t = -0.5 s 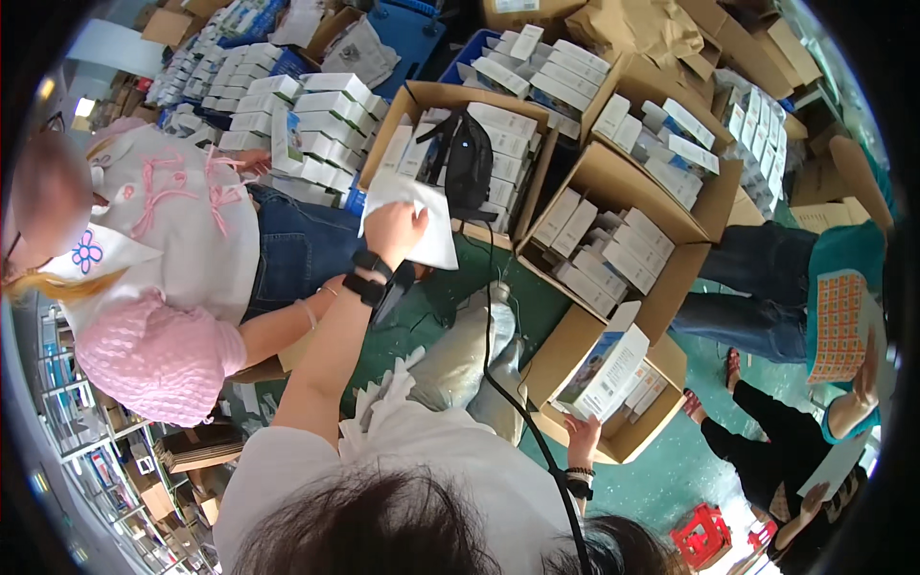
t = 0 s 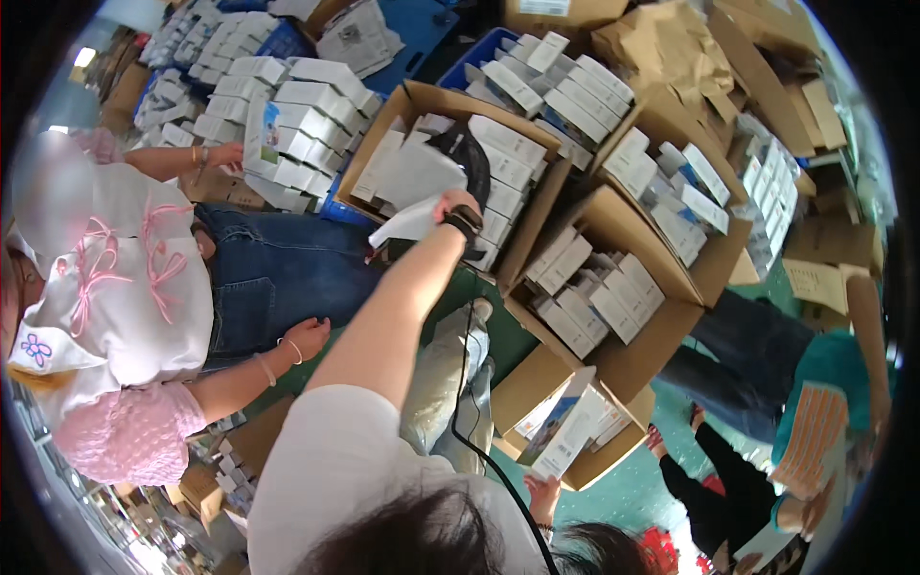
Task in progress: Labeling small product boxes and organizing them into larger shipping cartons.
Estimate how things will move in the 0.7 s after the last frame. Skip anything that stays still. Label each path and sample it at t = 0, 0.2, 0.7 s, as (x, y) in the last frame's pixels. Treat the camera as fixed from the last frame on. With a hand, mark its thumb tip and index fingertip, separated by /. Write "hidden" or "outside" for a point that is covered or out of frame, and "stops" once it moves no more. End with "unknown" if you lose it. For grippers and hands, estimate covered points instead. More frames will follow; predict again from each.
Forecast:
white label backing sheet: (414, 184) (405, 178) (393, 182)
white product box with blue picture: (565, 427) (564, 414) (567, 390)
black pouch bag: (467, 165) (463, 172) (450, 193)
left hand: (480, 221)/(456, 216) (454, 220)/(445, 221) (447, 202)/(436, 209)
right hand: (554, 477)/(544, 467) (558, 462)/(543, 454) (553, 440)/(549, 427)

